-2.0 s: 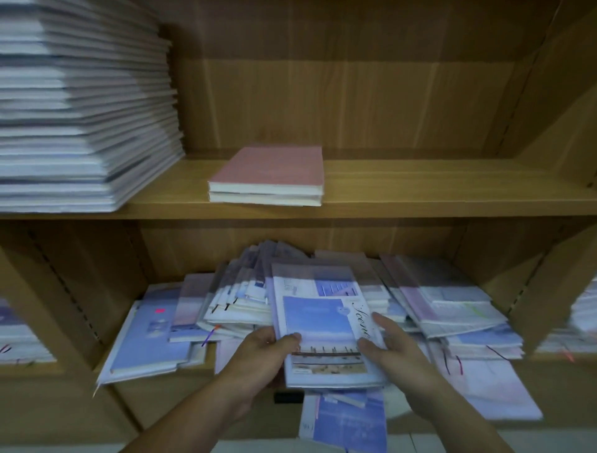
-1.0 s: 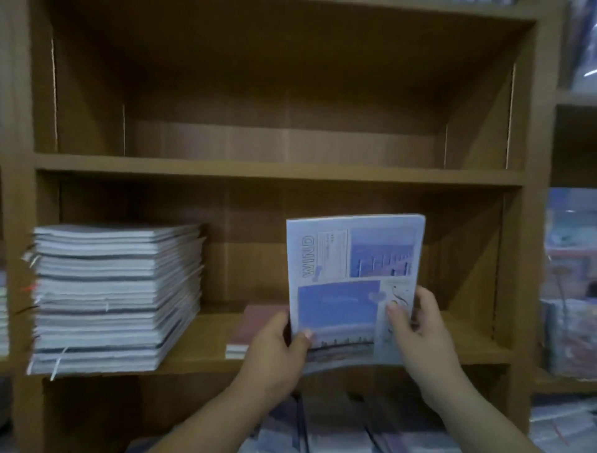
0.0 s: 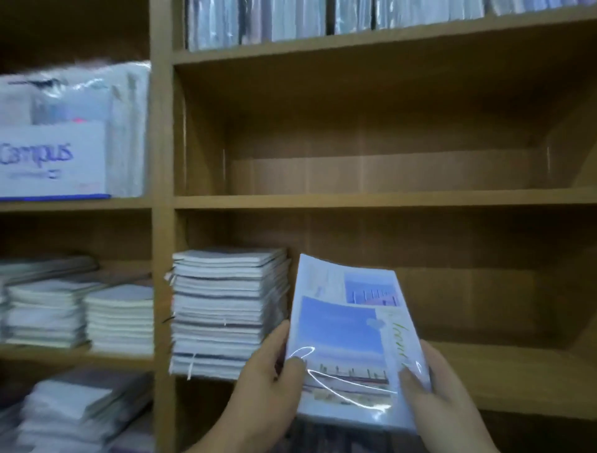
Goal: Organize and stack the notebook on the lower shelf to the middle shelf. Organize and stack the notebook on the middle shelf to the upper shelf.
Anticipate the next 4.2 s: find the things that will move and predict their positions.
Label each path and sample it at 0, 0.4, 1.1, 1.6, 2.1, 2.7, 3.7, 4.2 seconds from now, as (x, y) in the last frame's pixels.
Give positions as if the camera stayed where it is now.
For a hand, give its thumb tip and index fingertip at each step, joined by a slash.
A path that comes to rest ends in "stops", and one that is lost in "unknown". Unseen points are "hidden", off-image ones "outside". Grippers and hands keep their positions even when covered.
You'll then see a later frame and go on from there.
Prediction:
bunch of large beach-cover notebooks: (353, 341) (275, 274) (231, 254) (235, 252) (234, 252) (228, 251) stops
bunch of blue landscape-cover notebooks: hidden hidden hidden hidden hidden hidden (344, 449) outside
left hand: (307, 345)/(321, 312) (196, 268)/(221, 268) (170, 254)/(179, 243) (180, 250)/(173, 238) (180, 249)/(175, 240) (169, 290)/(167, 281) outside outside
right hand: (400, 372)/(392, 341) (297, 275)/(285, 267) (234, 249)/(250, 244) (236, 254)/(258, 242) (248, 247)/(261, 239) (254, 281)/(253, 278) outside outside

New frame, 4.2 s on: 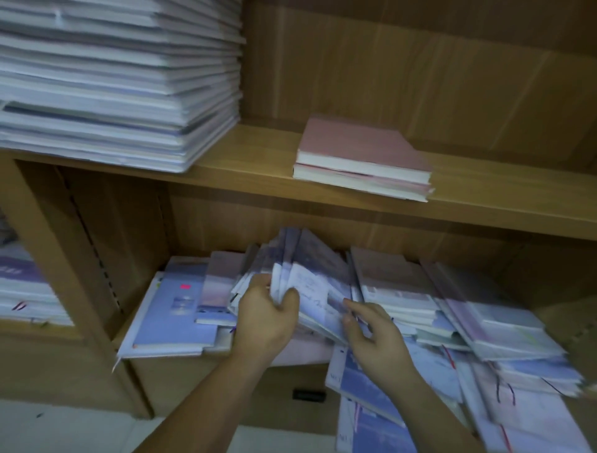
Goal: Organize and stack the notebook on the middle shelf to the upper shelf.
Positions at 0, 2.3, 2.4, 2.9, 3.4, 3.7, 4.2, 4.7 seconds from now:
bunch of blue landscape-cover notebooks: (312, 285) (442, 163) (484, 125) (479, 174) (530, 115) (533, 104) (503, 132) (513, 193)
left hand: (292, 291)/(283, 288) (519, 278)/(427, 144) (585, 165)/(486, 86) (527, 187)/(480, 46) outside outside (524, 162)/(501, 43) outside/(559, 158)
right hand: (344, 316)/(339, 300) outside outside (575, 182)/outside outside outside outside outside

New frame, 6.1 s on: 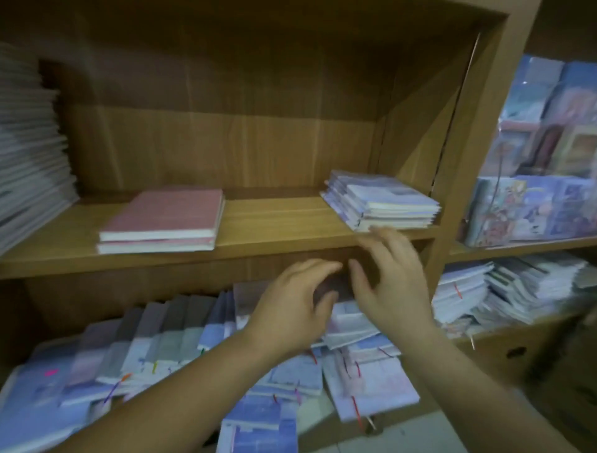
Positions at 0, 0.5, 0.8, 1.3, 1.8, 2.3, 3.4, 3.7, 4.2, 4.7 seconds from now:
bunch of grey notebooks with pink sticker: (173, 336) (173, 336) (173, 336) (173, 336) (168, 330) (173, 327) (163, 357) (160, 352) (163, 359) (120, 399)
left hand: (333, 290)/(340, 264) (205, 424)/(209, 415) (185, 382)/(184, 366) (139, 385)/(137, 376) (144, 368)/(140, 358) (173, 344)/(160, 352) (143, 357)/(142, 377) (154, 356)/(144, 383) (165, 369)/(151, 376) outside/(67, 438)
right hand: (357, 262)/(359, 241) (259, 384)/(263, 376) (229, 340)/(242, 325) (215, 338)/(222, 324) (165, 360)/(182, 336) (187, 351)/(177, 336) (177, 348)/(186, 340) (165, 380)/(154, 375) (193, 363)/(184, 362) (140, 382)/(175, 339)

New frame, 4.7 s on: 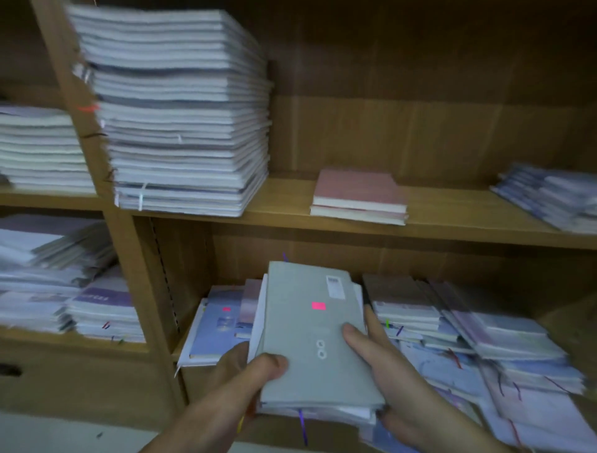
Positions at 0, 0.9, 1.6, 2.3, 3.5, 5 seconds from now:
bunch of grey notebooks with pink sticker: (315, 338) (505, 136) (514, 125) (368, 164) (370, 164) (383, 165)
left hand: (291, 373)/(288, 353) (477, 175)/(447, 133) (466, 163)/(444, 101) (350, 152)/(344, 135) (338, 210)/(326, 147) (350, 214)/(344, 153)
right hand: (341, 327)/(352, 302) (529, 161)/(589, 60) (523, 136)/(558, 110) (387, 126)/(399, 139) (407, 156)/(420, 140) (411, 146)/(423, 142)

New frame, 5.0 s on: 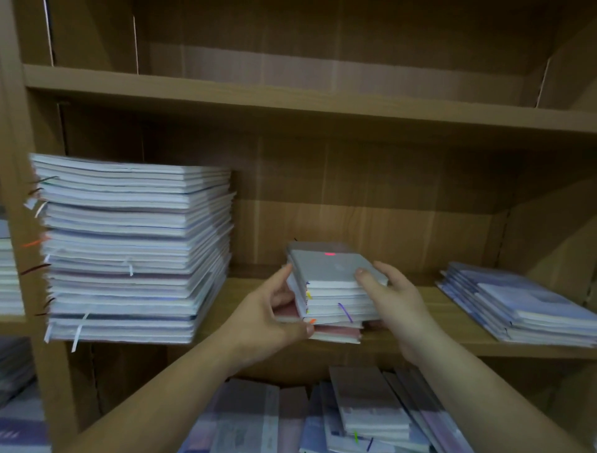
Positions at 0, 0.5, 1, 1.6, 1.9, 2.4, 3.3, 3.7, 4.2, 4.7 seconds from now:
bunch of grey notebooks with pink sticker: (336, 283) (322, 283) (331, 280) (416, 301) (420, 300) (429, 295) (425, 296) (437, 300) (427, 298) (422, 297)
left hand: (306, 335)/(299, 270) (289, 321)/(277, 270) (304, 305)/(302, 266) (423, 342)/(404, 287) (426, 341)/(424, 286) (449, 317)/(429, 286) (437, 322)/(427, 289) (435, 309)/(429, 299) (432, 332)/(411, 288) (426, 332)/(412, 287)
right hand: (359, 268)/(370, 259) (325, 308)/(353, 265) (357, 271)/(368, 262) (453, 296)/(462, 283) (449, 347)/(444, 297) (467, 316)/(458, 299) (467, 316)/(453, 290) (507, 325)/(507, 310) (470, 337)/(484, 310) (475, 336)/(486, 309)

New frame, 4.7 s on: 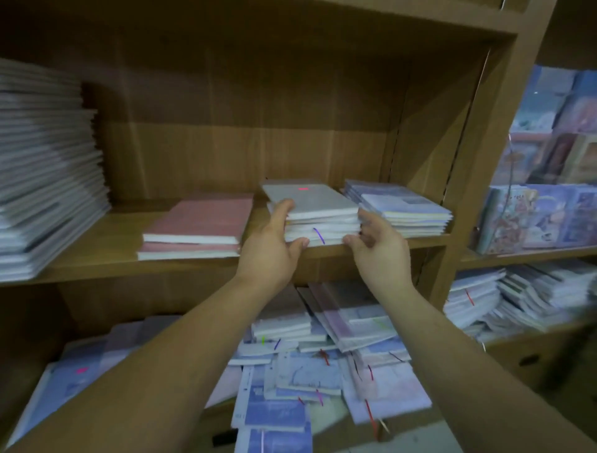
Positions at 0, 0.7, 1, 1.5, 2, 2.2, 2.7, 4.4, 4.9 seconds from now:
bunch of small white sketch-cover notebooks: (283, 316) (283, 316) (283, 316) (272, 308) (256, 313) (243, 353) (204, 365) (213, 443) (171, 353)
small light blue notebook: hidden hidden hidden hidden hidden (269, 322) (279, 316) (209, 373) (219, 365)
left hand: (304, 239)/(291, 199) outside/(234, 428) (224, 434)/(235, 426) (226, 377)/(224, 374) (212, 362)/(219, 373) (225, 360)/(231, 365) (183, 368)/(181, 356) (195, 400)/(174, 362) (182, 392)/(165, 327)
right hand: (346, 237)/(358, 213) (250, 406)/(268, 417) (259, 380)/(261, 378) (248, 344)/(266, 325) (260, 345)/(263, 326) (242, 418)/(238, 384) (265, 347)/(284, 319) (233, 363)/(243, 343) (233, 383)/(259, 318)

